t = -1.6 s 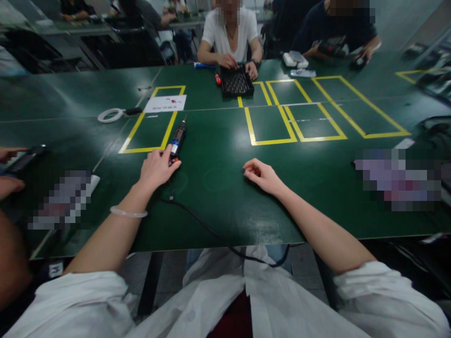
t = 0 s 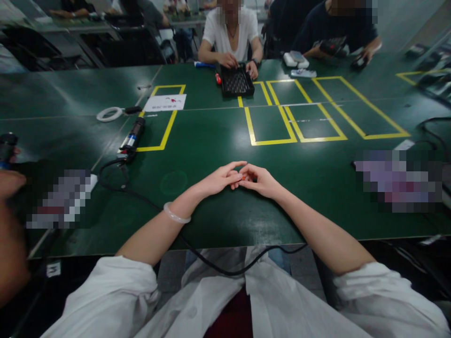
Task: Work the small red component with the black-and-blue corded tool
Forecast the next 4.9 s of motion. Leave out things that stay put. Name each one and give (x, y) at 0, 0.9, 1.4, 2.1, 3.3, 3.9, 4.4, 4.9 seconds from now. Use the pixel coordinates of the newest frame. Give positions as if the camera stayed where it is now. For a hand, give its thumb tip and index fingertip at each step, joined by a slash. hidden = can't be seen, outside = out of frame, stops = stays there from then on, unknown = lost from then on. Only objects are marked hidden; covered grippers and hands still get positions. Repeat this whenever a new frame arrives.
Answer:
black-and-blue corded electric screwdriver: (133, 137) (133, 137) (133, 137) (133, 137) (133, 137) (133, 137) (133, 137) (166, 143)
left hand: (244, 175)/(248, 164) (242, 182)/(238, 176) (241, 181)/(237, 175) (240, 181)/(239, 170) (241, 176)/(238, 174) (192, 150)/(191, 143) (148, 152)/(123, 151) unknown

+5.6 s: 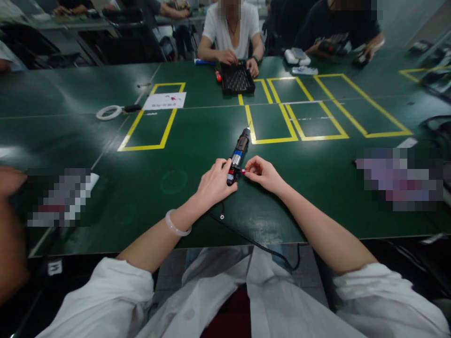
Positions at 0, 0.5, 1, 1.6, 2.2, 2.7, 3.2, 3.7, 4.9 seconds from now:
black-and-blue corded electric screwdriver: (238, 154) (240, 156) (240, 156) (239, 156) (238, 156) (202, 147) (133, 138) (124, 136) (126, 139)
left hand: (234, 183)/(234, 163) (236, 184)/(235, 163) (236, 184)/(234, 163) (241, 179)/(233, 164) (236, 179)/(230, 161) (203, 167)/(194, 155) (142, 150)/(127, 149) (132, 148)/(118, 147) (241, 169)/(240, 176)
right hand: (244, 175)/(247, 170) (242, 180)/(244, 177) (243, 179)/(240, 177) (246, 177)/(241, 176) stops

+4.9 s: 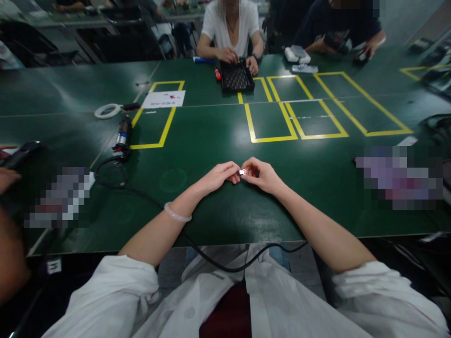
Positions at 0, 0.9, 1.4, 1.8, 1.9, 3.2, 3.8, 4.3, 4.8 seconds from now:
black-and-blue corded electric screwdriver: (123, 137) (123, 137) (123, 137) (123, 137) (123, 137) (123, 137) (124, 137) (125, 138) (178, 143)
left hand: (241, 167)/(239, 174) (243, 180)/(239, 173) (242, 179)/(238, 172) (242, 179)/(237, 171) (241, 178)/(237, 171) (154, 156)/(147, 150) (139, 152)/(122, 143) (134, 156)/(127, 142) (189, 164)/(185, 146)

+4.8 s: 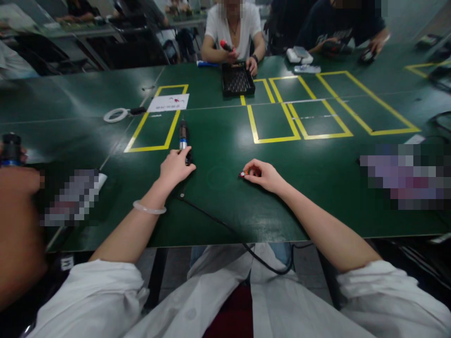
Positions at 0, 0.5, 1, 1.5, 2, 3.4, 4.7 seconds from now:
black-and-blue corded electric screwdriver: (184, 145) (237, 152) (236, 152) (238, 151) (239, 148) (162, 139) (135, 140)
left hand: (194, 165)/(190, 147) (239, 179)/(239, 158) (240, 177)/(237, 156) (242, 178)/(241, 157) (244, 174)/(242, 156) (169, 158)/(166, 150) (240, 161)/(243, 152)
right hand: (244, 177)/(244, 173) (247, 177)/(247, 172) (248, 171)/(251, 167) (245, 172)/(245, 168) (246, 171)/(245, 167) (251, 169)/(248, 168) (245, 175)/(244, 167)

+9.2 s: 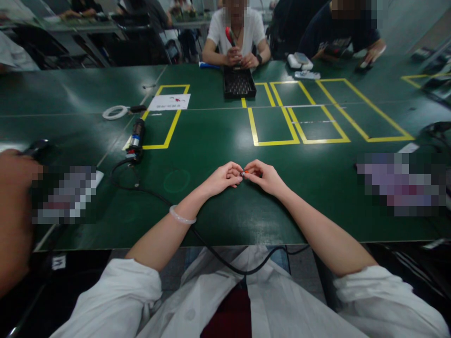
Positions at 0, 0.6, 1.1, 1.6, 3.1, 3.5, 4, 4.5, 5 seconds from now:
black-and-blue corded electric screwdriver: (137, 140) (137, 140) (137, 140) (137, 140) (136, 138) (168, 145) (233, 156) (237, 159) (238, 158)
left hand: (244, 180)/(242, 173) (243, 179)/(242, 174) (244, 179)/(243, 174) (244, 177)/(241, 173) (145, 153)/(135, 143) (176, 162)/(168, 150) (238, 183)/(235, 157) (242, 186)/(238, 160) (242, 186)/(238, 159)

